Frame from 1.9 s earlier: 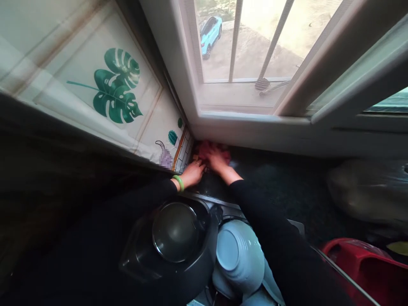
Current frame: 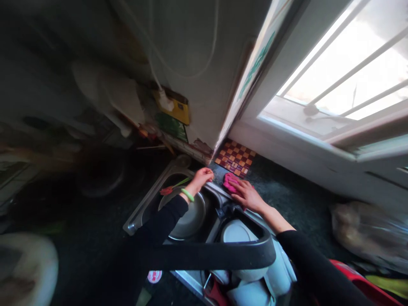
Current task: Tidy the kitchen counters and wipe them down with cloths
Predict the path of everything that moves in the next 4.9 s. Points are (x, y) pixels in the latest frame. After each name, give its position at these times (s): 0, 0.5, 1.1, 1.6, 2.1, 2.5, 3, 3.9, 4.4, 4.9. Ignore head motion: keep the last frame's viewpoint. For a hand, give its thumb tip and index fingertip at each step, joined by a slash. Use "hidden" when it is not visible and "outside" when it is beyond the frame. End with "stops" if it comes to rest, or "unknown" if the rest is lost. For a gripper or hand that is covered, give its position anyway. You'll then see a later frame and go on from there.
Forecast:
pink cloth: (232, 183) (216, 170) (225, 187) (217, 188) (222, 186) (233, 189) (200, 175) (218, 170) (239, 191) (208, 175)
handful of food scraps: (207, 189) (204, 196) (206, 196) (208, 196) (209, 197) (209, 197) (208, 196) (206, 193) (208, 192) (201, 191)
left hand: (214, 176)/(212, 176) (207, 188)/(206, 189) (208, 190)/(208, 190) (213, 189)/(211, 190) (211, 191)/(211, 192) (210, 191)/(211, 193) (209, 189)/(207, 191) (207, 189)/(210, 189) (210, 187)/(211, 187) (201, 187)/(202, 185)
right hand: (232, 193)/(228, 182) (211, 177)/(205, 172) (228, 190)/(220, 184) (218, 193)/(210, 192) (223, 188)/(215, 185) (233, 192)/(222, 191) (202, 179)/(195, 177) (217, 174)/(211, 172) (239, 197)/(230, 192) (207, 181)/(202, 179)

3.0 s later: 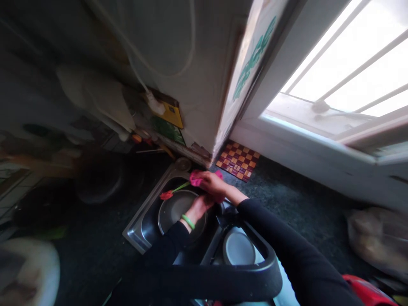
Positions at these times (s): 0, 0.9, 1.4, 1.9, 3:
pink cloth: (201, 179) (220, 174) (243, 196) (210, 179) (221, 175)
handful of food scraps: (210, 201) (208, 198) (210, 197) (202, 195) (211, 199)
left hand: (211, 194)/(209, 195) (209, 194)/(211, 194) (212, 192)/(213, 192) (203, 191)/(203, 190) (214, 193)/(214, 193)
right hand: (203, 183)/(196, 182) (220, 177)/(213, 175) (243, 202)/(234, 198) (209, 186)/(204, 184) (212, 177)/(206, 176)

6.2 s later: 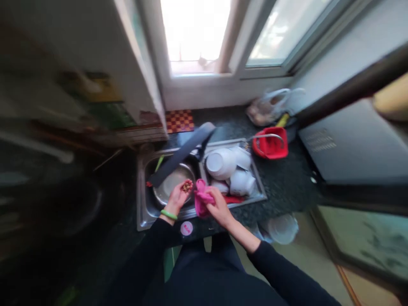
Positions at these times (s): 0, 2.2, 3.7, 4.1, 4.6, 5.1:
pink cloth: (203, 198) (337, 277) (306, 216) (302, 191) (311, 190) (311, 190)
clear round lidded plastic tub: (282, 228) (318, 238) (329, 195) stops
square red plastic basket: (273, 143) (273, 143) (277, 141) (291, 158) (276, 192) (279, 193)
bunch of red chili peppers: hidden (276, 140) (276, 144) (290, 158) (276, 187) (286, 190)
left hand: (188, 183)/(189, 179) (283, 228)/(279, 221) (274, 145)/(270, 145) (290, 164)/(281, 165) (279, 202)/(279, 203) (289, 206)/(287, 207)
right hand: (207, 201)/(202, 196) (324, 254)/(315, 251) (307, 204)/(299, 205) (305, 188)/(298, 185) (298, 200)/(286, 195) (303, 202)/(289, 198)

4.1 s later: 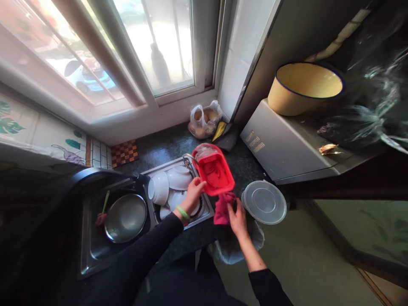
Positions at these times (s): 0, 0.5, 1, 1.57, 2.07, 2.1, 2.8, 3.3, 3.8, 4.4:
square red plastic basket: (215, 173) (210, 211) (214, 212) (208, 215) (202, 215) (202, 215) (205, 214) (220, 214) (214, 214) (219, 224)
bunch of red chili peppers: (215, 173) (210, 205) (213, 209) (212, 207) hidden hidden hidden (208, 210) (216, 213) (256, 197)
left hand: (207, 182)/(203, 184) (206, 224)/(207, 225) (208, 229)/(207, 230) (210, 213)/(210, 208) (214, 214)/(212, 213) (214, 214)/(212, 213) (213, 214)/(213, 212) (211, 212)/(209, 208) (216, 220)/(217, 219) (254, 205)/(255, 205)
right hand: (228, 204)/(233, 198) (222, 219)/(221, 212) (227, 221)/(225, 214) (222, 226)/(221, 217) (215, 230)/(216, 218) (214, 230)/(216, 218) (214, 231)/(218, 218) (229, 230)/(228, 219) (223, 232)/(228, 217) (229, 237)/(230, 226)

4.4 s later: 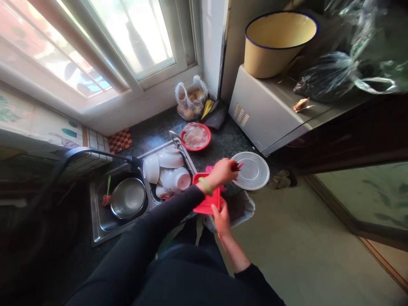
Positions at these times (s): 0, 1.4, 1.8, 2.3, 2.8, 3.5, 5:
pink cloth: (210, 170) (206, 181) (121, 203) (23, 250) outside hidden hidden
square red plastic basket: (207, 195) (171, 193) (152, 198) (90, 229) (69, 239) (73, 226) (73, 226)
bunch of red chili peppers: (237, 166) (249, 171) (249, 171) hidden hidden hidden hidden
left hand: (234, 172)/(235, 172) (158, 195)/(155, 185) (141, 201)/(140, 190) (72, 232)/(76, 220) (47, 244)/(56, 231) (52, 233)/(61, 221) (61, 238)/(61, 225)
right hand: (213, 204)/(217, 196) (212, 184)/(210, 175) (151, 205)/(144, 198) (91, 225)/(86, 222) (67, 233)/(60, 227) unknown

